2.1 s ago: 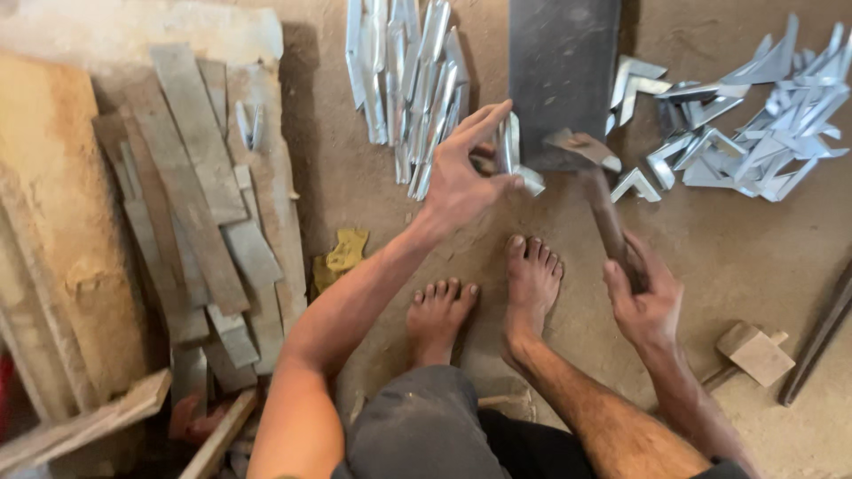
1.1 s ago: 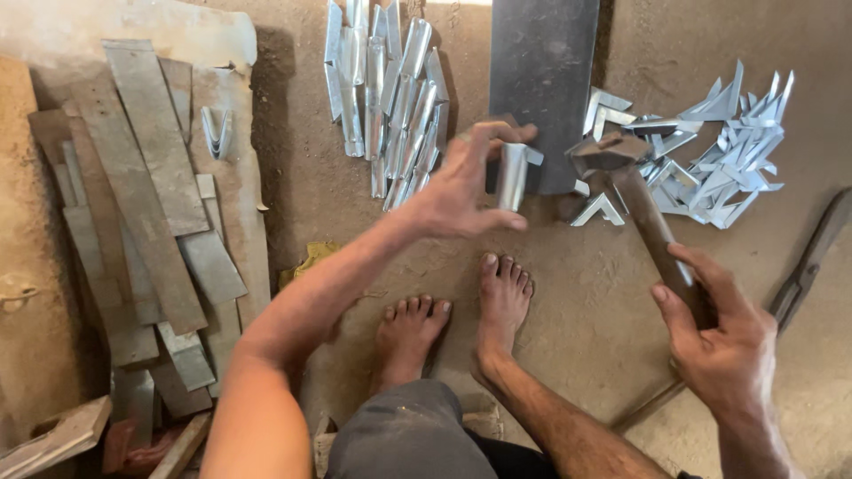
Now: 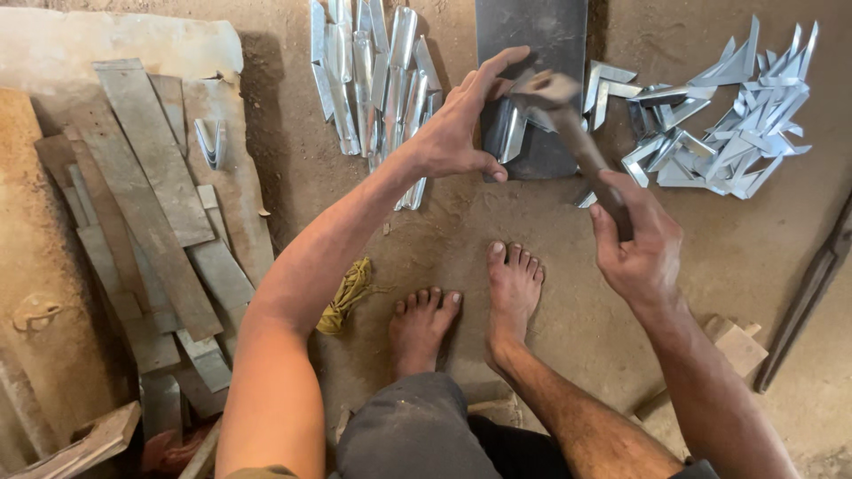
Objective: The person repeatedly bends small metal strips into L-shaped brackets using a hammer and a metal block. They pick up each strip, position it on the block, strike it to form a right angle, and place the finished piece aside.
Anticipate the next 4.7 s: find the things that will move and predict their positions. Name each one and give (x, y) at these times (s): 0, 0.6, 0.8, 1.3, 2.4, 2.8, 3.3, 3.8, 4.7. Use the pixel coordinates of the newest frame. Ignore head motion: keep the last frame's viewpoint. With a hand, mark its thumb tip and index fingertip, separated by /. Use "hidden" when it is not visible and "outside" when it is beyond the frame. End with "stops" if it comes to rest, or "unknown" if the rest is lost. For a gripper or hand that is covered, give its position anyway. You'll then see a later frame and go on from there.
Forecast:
hammer with wooden handle: (575, 138) (594, 185) (615, 205) (599, 190) (618, 157) (536, 229) (540, 234) (568, 198) (536, 237)
shiny folded metal strip: (515, 125) (518, 125) (531, 118) (521, 125) (478, 130) (486, 161) stops
left hand: (502, 184)/(518, 52) (515, 171)/(527, 58) (552, 114)/(501, 80) (502, 207)/(507, 57) (503, 191)/(488, 102) (498, 200)/(485, 140) (491, 184)/(484, 124) (491, 180)/(489, 137) (510, 198)/(481, 119)
right hand: (598, 213)/(614, 185) (615, 236)/(628, 225) (617, 255)/(641, 241) (611, 236)/(633, 231) (620, 225)/(647, 192) (586, 293)/(596, 270) (582, 287)/(591, 270) (594, 262)/(603, 230) (581, 290)/(589, 272)

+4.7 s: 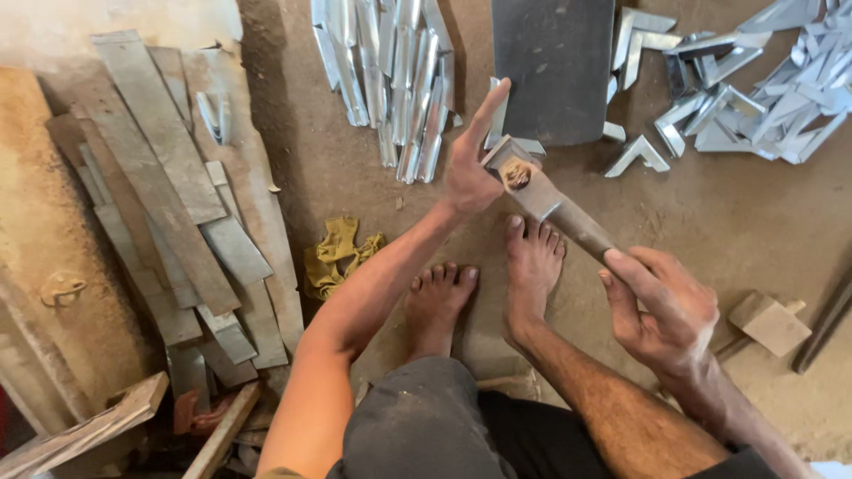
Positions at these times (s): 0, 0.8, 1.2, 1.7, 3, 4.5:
hammer with wooden handle: (556, 209) (568, 231) (545, 241) (528, 214) (550, 252) (559, 178)
shiny folded metal strip: (499, 125) (453, 151) (653, 107) (681, 38) stops
shiny folded metal strip: hidden hidden hidden (424, 142) (512, 205) (507, 106)
left hand: (530, 167)/(499, 81) (427, 128)/(454, 103) (573, 144)/(566, 74) (420, 163)/(409, 162) (513, 228)/(491, 154) (522, 158)/(502, 65)
right hand: (604, 265)/(614, 246) (587, 279)/(595, 261) (558, 269)/(558, 252) (530, 223)/(536, 195) (543, 264)/(553, 231) (593, 244)/(604, 216)

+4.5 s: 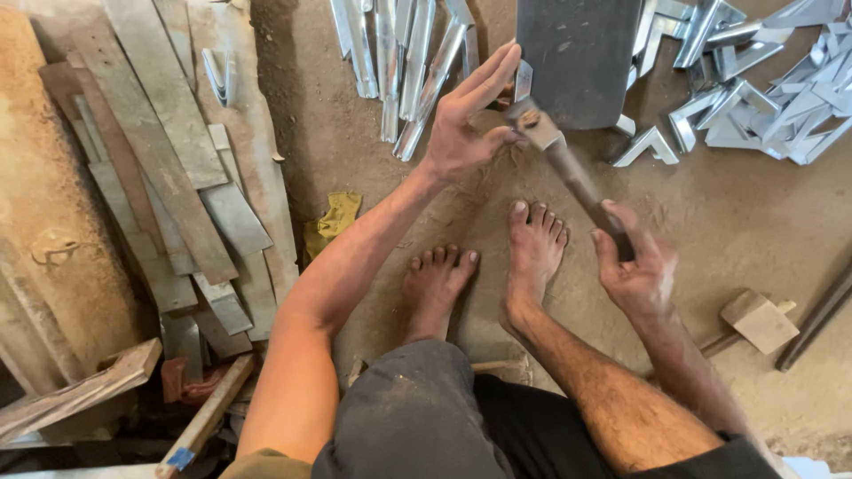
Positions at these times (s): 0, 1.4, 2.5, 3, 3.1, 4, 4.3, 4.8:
hammer with wooden handle: (566, 166) (692, 152) (606, 150) (656, 167) (663, 172) (623, 77) (627, 79) (634, 138)
shiny folded metal strip: (520, 88) (541, 95) (550, 65) (577, 50) (562, 51) (551, 66) (553, 65) (507, 129)
left hand: (531, 144)/(519, 44) (549, 168)/(543, 44) (530, 159)/outside (597, 53)/outside (600, 109)/outside (534, 141)/outside (537, 141)/outside (527, 173)/(521, 125)
right hand: (595, 235)/(609, 207) (703, 247)/(739, 200) (622, 206)/(637, 187) (653, 227)/(686, 215) (658, 236)/(691, 226) (636, 175)/(660, 129) (635, 179)/(663, 132) (638, 222)/(667, 195)

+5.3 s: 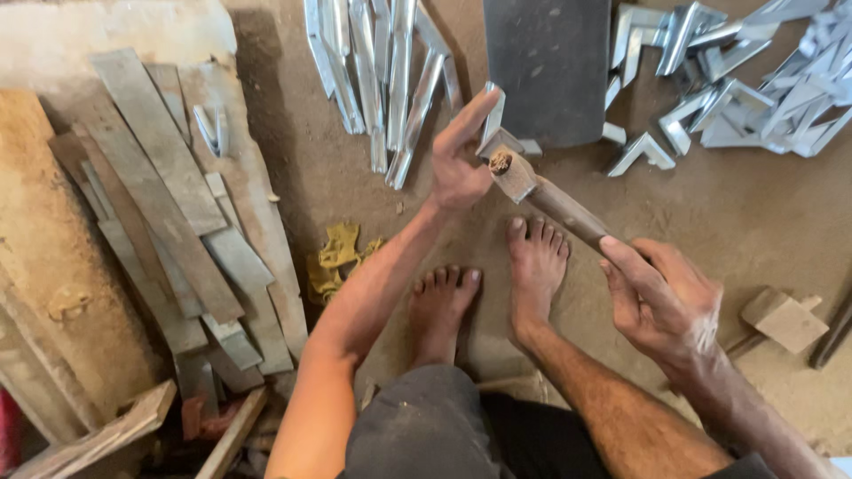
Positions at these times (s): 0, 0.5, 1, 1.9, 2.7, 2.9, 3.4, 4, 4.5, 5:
hammer with wooden handle: (552, 202) (618, 183) (549, 189) (539, 228) (539, 228) (539, 228) (539, 233) (567, 209) (561, 171) (559, 178)
shiny folded metal strip: (495, 122) (483, 156) (497, 125) (664, 123) stops
shiny folded metal strip: (415, 118) (415, 118) (415, 118) (407, 121) (516, 189) (554, 212) (527, 202) (503, 128) (500, 126) (499, 117)
left hand: (509, 156)/(497, 90) (495, 174)/(494, 141) (522, 170)/(497, 89) (401, 172)/(350, 142) (494, 131)/(521, 129) (578, 212)/(577, 172) (513, 223)/(495, 155) (512, 164)/(482, 68) (515, 169)/(495, 75) (516, 163)/(497, 74)
right hand: (603, 260)/(607, 238) (643, 252)/(664, 227) (598, 242)/(599, 215) (574, 257)/(576, 239) (533, 219)/(547, 191) (530, 231)/(542, 229) (558, 259)/(564, 225) (598, 277)/(618, 248) (590, 236)/(603, 209) (590, 236)/(598, 206)

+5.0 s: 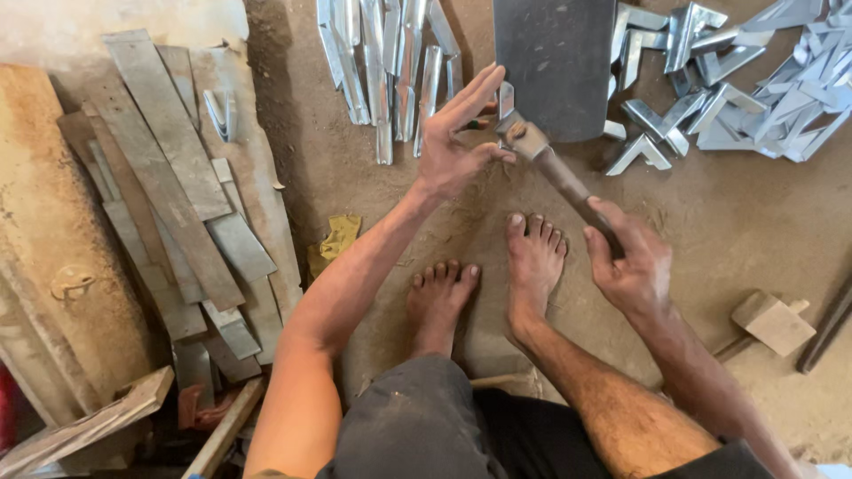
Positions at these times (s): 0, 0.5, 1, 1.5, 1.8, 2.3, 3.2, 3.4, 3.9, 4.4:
hammer with wooden handle: (559, 177) (655, 178) (666, 161) (678, 163) (654, 144) (594, 99) (656, 173) (613, 140) (625, 127) (617, 92)
shiny folded metal strip: (506, 109) (530, 56) (540, 94) (530, 107) (531, 87) (530, 87) (547, 70) (531, 81) (527, 90) (537, 86)
left hand: (518, 160)/(502, 72) (552, 106)/(543, 17) (573, 141)/(569, 38) (533, 181)/(522, 66) (534, 169)/(533, 18) (535, 169)/outside (586, 90)/outside (534, 159)/(524, 2) (524, 155)/outside (523, 151)/outside
right hand: (588, 234)/(596, 204) (633, 243)/(678, 207) (674, 261)/(708, 212) (693, 252)/(723, 203) (671, 236)/(705, 194) (619, 188)/(641, 154) (659, 245)/(694, 224) (644, 191)/(664, 180) (638, 208)/(662, 174) (633, 190)/(655, 147)

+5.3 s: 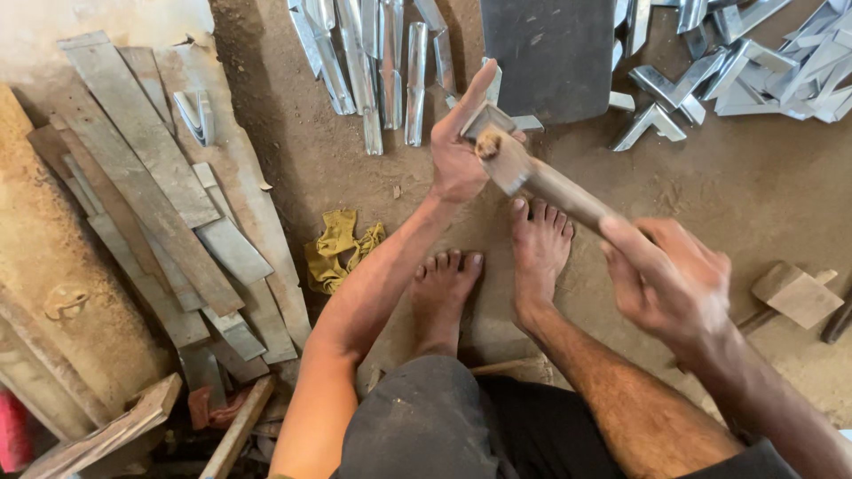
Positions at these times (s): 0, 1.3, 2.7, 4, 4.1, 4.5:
hammer with wooden handle: (549, 184) (570, 147) hidden (573, 259) (573, 259) hidden
shiny folded metal strip: (494, 98) (490, 105) outside stops
shiny folded metal strip: (415, 82) (415, 82) (504, 169) (512, 185) (524, 174) (517, 166)
left hand: (518, 133)/(491, 57) (528, 133)/(508, 48) (469, 160)/(464, 92) (503, 163)/(515, 170) (477, 127)/(503, 123) (499, 121)/(515, 121)
right hand: (611, 241)/(612, 219) (618, 221)/(621, 188) (511, 194)/(519, 155) (539, 214)/(544, 180) (536, 202)/(550, 175) (526, 202)/(545, 176)

